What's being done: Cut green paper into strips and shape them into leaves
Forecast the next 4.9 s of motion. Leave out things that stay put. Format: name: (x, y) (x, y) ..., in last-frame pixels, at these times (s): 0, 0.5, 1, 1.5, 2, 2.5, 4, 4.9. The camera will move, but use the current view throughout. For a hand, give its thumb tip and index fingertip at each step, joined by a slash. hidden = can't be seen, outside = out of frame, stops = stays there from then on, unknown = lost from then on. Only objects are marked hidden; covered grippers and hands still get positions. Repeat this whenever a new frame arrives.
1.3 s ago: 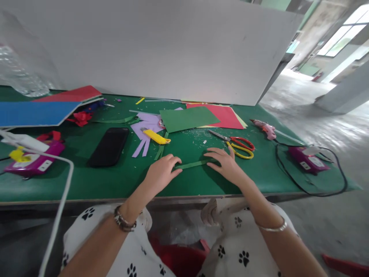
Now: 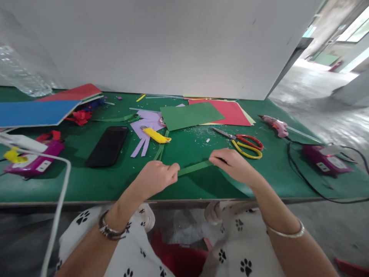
long green paper strip: (187, 170) (187, 165) (190, 175) (192, 162) (189, 162) (190, 175) (193, 176) (187, 162)
left hand: (167, 168)/(168, 177) (168, 157)/(170, 151) (188, 174)/(180, 183) (175, 166)/(173, 173) (177, 169)/(174, 174) (186, 172)/(185, 177) (192, 179)/(181, 189) (176, 168)/(167, 181)
right hand: (209, 158)/(215, 168) (211, 156)/(213, 164) (194, 171)/(195, 178) (225, 153)/(222, 160) (221, 151)/(216, 147) (190, 175)/(194, 180) (200, 173)/(196, 179) (237, 146)/(231, 149)

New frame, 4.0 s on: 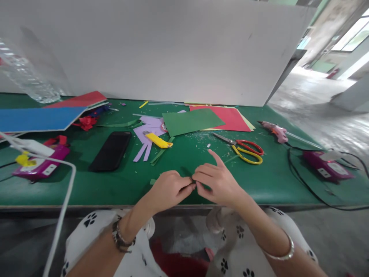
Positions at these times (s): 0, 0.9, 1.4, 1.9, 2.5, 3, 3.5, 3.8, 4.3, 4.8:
long green paper strip: (194, 181) (188, 167) (189, 175) (188, 169) (200, 171) (193, 177) (191, 168) (174, 165) (170, 165) (191, 153)
left hand: (193, 183)/(182, 194) (177, 173)/(168, 186) (184, 174)/(182, 179) (166, 163)/(165, 171) (184, 172)/(184, 162) (189, 181)/(179, 192) (175, 170)/(166, 183) (169, 167)/(164, 180) (167, 163)/(165, 172) (175, 143)/(178, 132)
right hand: (201, 177)/(197, 183) (237, 152)/(230, 154) (191, 175)/(193, 182) (210, 169)/(212, 180) (211, 176)/(212, 186) (198, 178)/(197, 186) (224, 160)/(220, 167) (239, 150)/(235, 156) (209, 164)/(208, 171) (201, 161)/(203, 176)

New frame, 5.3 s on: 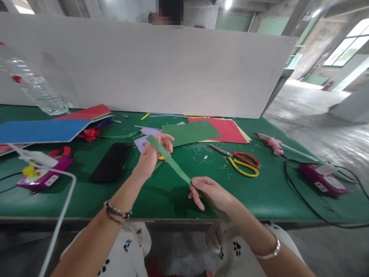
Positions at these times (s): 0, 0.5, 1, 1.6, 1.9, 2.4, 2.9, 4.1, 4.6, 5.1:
long green paper strip: (183, 175) (181, 180) (165, 198) (184, 190) (189, 190) (193, 194) (192, 204) (186, 188) (180, 186) (185, 191)
left hand: (161, 136)/(173, 141) (170, 146)/(176, 145) (187, 161)/(184, 167) (188, 161)/(186, 171) (188, 158)/(185, 173) (188, 157)/(182, 172) (187, 158)/(180, 173) (191, 160)/(183, 174) (187, 155)/(176, 171) (188, 156)/(178, 171)
right hand: (190, 179)/(194, 195) (187, 181)/(191, 196) (180, 153)/(187, 155) (193, 156)/(195, 160) (192, 159)/(195, 164) (189, 158)/(194, 169) (188, 159)/(195, 173) (196, 155)/(200, 169) (190, 162)/(198, 174) (190, 159)/(198, 174)

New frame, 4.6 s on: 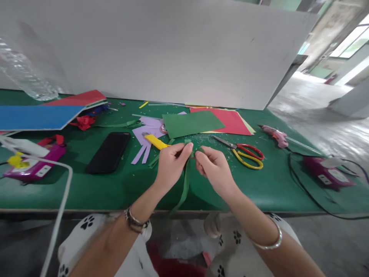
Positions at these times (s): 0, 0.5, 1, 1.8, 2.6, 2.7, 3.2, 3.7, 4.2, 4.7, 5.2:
long green paper strip: (186, 178) (191, 184) (194, 181) (195, 182) (193, 183) (193, 183) (194, 180) (193, 178) stops
left hand: (193, 145)/(181, 163) (195, 147)/(184, 163) (198, 149)/(188, 164) (193, 146)/(183, 164) (193, 147)/(184, 165) (196, 149)/(185, 166) (195, 148)/(187, 164) (192, 146)/(185, 163) (196, 151)/(191, 166) (197, 150)/(186, 165) (194, 148)/(184, 164)

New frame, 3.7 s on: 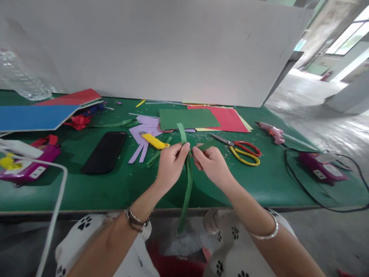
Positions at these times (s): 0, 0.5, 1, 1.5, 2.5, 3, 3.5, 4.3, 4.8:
long green paper strip: (190, 175) (189, 174) (189, 178) (188, 175) (186, 172) (182, 173) (184, 174) (195, 175) (189, 174)
right hand: (192, 149)/(202, 168) (196, 145)/(201, 160) (194, 147)/(202, 162) (194, 148)/(200, 161) (197, 147)/(207, 164) (191, 150)/(200, 168) (190, 150)/(197, 167) (190, 149)/(197, 165) (191, 148)/(199, 164)

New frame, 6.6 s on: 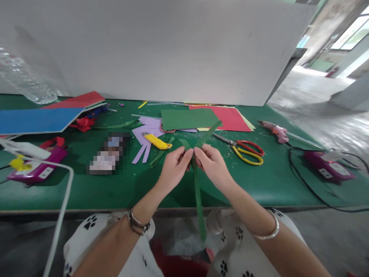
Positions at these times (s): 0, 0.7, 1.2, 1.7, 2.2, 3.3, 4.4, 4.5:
long green paper strip: (196, 174) (193, 170) (189, 170) (193, 168) (194, 168) (189, 171) stops

